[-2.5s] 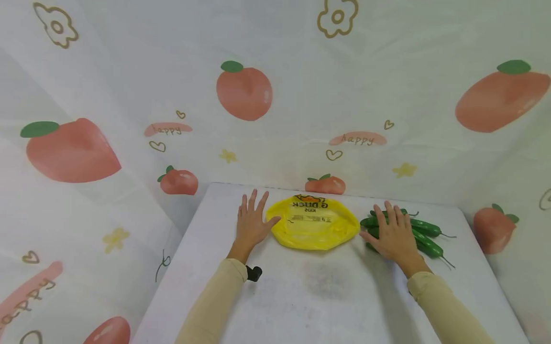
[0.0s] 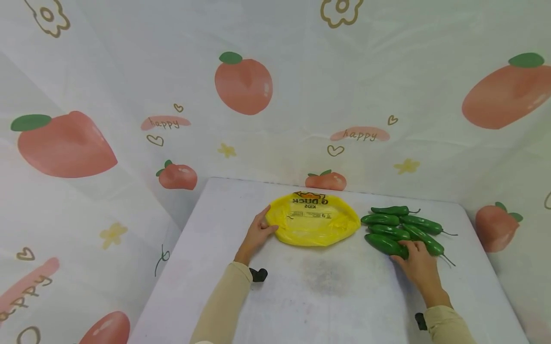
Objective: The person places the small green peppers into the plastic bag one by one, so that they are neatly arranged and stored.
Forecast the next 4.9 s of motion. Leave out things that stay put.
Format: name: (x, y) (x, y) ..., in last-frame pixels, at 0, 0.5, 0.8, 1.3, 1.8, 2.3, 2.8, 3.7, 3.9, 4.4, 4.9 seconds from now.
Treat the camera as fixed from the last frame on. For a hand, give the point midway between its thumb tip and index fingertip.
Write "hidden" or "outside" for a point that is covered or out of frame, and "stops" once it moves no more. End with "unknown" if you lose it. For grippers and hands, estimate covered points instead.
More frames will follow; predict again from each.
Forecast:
small green pepper: (387, 246) (387, 245) (388, 240) (384, 231) (370, 218) (359, 210) (348, 206) (329, 203) (325, 204) (312, 202) (306, 206)
right hand: (398, 252) (398, 252) (399, 248) (393, 236) (379, 223) (368, 214) (357, 209) (337, 206) (333, 205) (321, 204) (312, 207)

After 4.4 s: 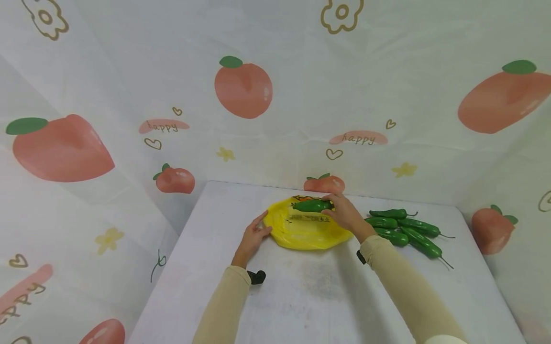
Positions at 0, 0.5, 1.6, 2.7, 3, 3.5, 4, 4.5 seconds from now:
small green pepper: (312, 205) (305, 209) (302, 214) stops
right hand: (320, 207) (311, 210) (310, 215) (310, 210) (312, 210) (319, 212) (329, 215) (339, 216)

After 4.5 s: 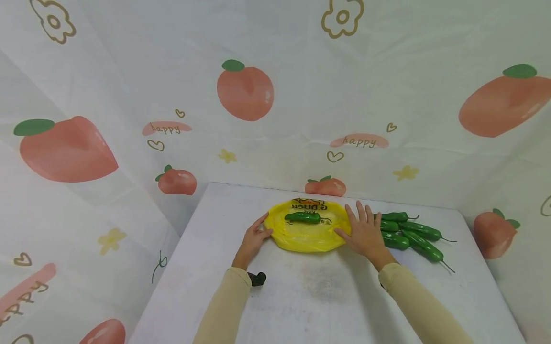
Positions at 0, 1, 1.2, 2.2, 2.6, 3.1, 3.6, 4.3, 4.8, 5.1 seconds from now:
small green pepper: (392, 240) (392, 240) (392, 240) (392, 240) (392, 240) (386, 241) (389, 238) (386, 222) (376, 216) (366, 214)
right hand: (340, 219) (363, 228) (369, 231) (390, 240) (392, 241) (392, 244) (393, 242) (392, 225) (381, 219) (372, 216)

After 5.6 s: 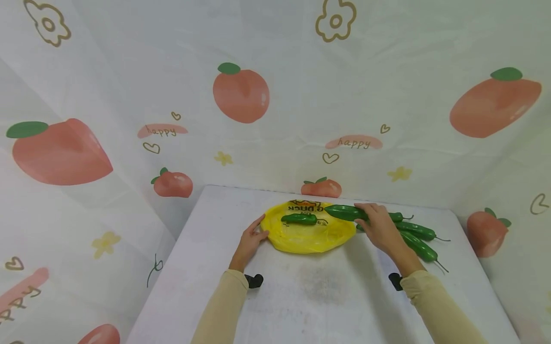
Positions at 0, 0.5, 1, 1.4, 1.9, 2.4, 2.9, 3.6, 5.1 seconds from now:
small green pepper: (347, 213) (332, 219) (322, 220) (314, 222) (307, 222) (301, 224) stops
right hand: (355, 214) (340, 219) (330, 220) (323, 223) (317, 223) (309, 224) (305, 224) (305, 223) (308, 215)

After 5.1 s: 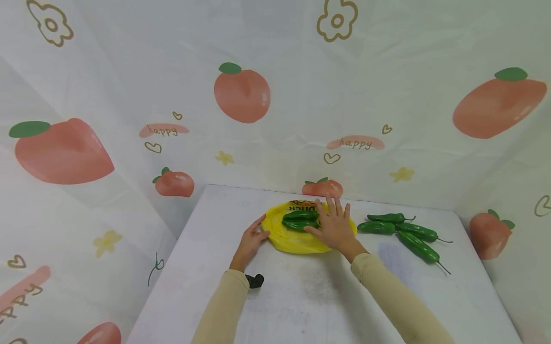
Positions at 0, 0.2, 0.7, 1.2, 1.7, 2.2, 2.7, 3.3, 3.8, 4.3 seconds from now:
right hand: (309, 215) (312, 215) (322, 217) (335, 217) (349, 216) (361, 223) (366, 226) (376, 229) (381, 233) (382, 239)

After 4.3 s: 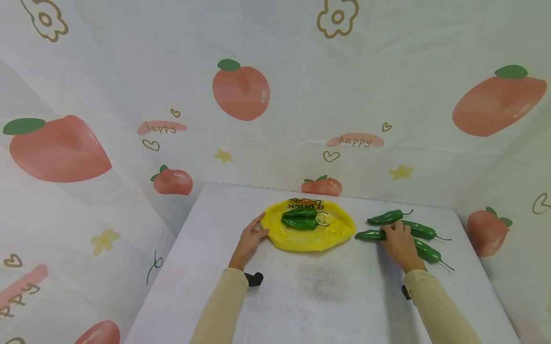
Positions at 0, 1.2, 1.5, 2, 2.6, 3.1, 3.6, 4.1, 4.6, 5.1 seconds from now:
small green pepper: (375, 235) (371, 218) (369, 216) (360, 214) (347, 213) (335, 215) (322, 219) (311, 225) (301, 228) (296, 230)
right hand: (381, 236) (378, 223) (373, 221) (364, 218) (353, 217) (341, 218) (327, 222) (319, 226) (308, 230) (303, 231)

